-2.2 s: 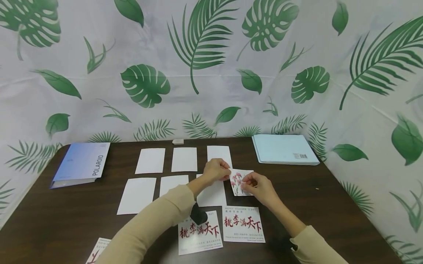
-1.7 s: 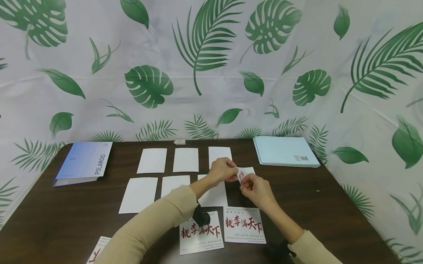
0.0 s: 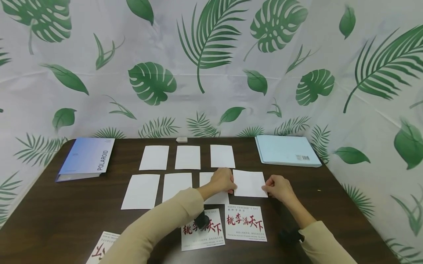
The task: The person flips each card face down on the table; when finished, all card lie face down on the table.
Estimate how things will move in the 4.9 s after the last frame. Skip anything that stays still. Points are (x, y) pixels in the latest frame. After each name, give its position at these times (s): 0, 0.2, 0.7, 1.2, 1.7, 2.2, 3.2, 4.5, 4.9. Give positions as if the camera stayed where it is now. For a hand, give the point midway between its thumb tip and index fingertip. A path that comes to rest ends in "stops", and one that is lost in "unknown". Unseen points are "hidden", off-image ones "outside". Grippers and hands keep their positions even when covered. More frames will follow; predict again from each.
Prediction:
white card with red calligraphy: (104, 248) (104, 248) (104, 248) (104, 248) (104, 248) (99, 257) (102, 255) (124, 223) (128, 222)
left hand: (235, 187) (236, 186) (214, 181) (150, 200) (117, 217) (108, 230) (106, 233) (121, 207) (132, 203)
right hand: (267, 187) (267, 187) (251, 179) (193, 193) (152, 220) (140, 238) (139, 241) (143, 218) (130, 227)

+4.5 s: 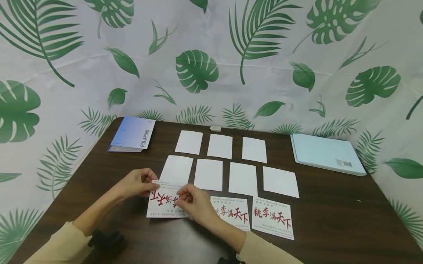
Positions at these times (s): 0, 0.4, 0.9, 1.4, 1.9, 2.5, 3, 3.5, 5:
white card with red calligraphy: (169, 200) (172, 200) (184, 199) (178, 195) (172, 201) (170, 206) stops
left hand: (160, 185) (171, 183) (179, 184) (165, 189) (160, 195) (158, 200) (157, 200) (157, 201) (212, 197)
right hand: (180, 198) (169, 204) (187, 202) (196, 200) (190, 204) (188, 211) (197, 207) (245, 202) (243, 203)

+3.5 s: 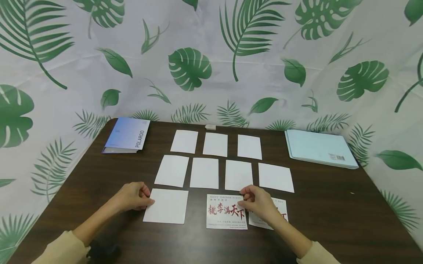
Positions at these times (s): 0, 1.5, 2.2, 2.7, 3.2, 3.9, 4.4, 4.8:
white card with red calligraphy: (226, 211) (222, 211) (213, 205) (218, 206) (220, 197) (216, 205) stops
left hand: (153, 201) (208, 194) (210, 188) (214, 188) (209, 194) (201, 203) stops
right hand: (241, 199) (239, 200) (209, 205) (219, 206) (233, 198) (235, 207) stops

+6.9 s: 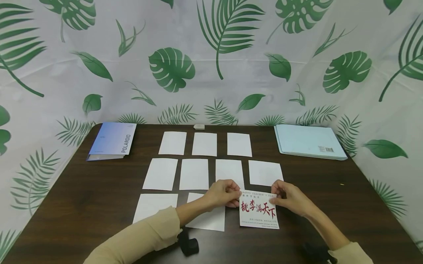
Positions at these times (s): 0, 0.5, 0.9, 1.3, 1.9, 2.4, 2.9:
white card with red calligraphy: (258, 209) (253, 206) (254, 205) (258, 201) (259, 187) (257, 203) (259, 208)
left hand: (243, 194) (240, 190) (246, 190) (251, 193) (243, 192) (241, 207) (241, 210)
right hand: (273, 198) (250, 204) (247, 206) (261, 198) (278, 184) (275, 204) (276, 209)

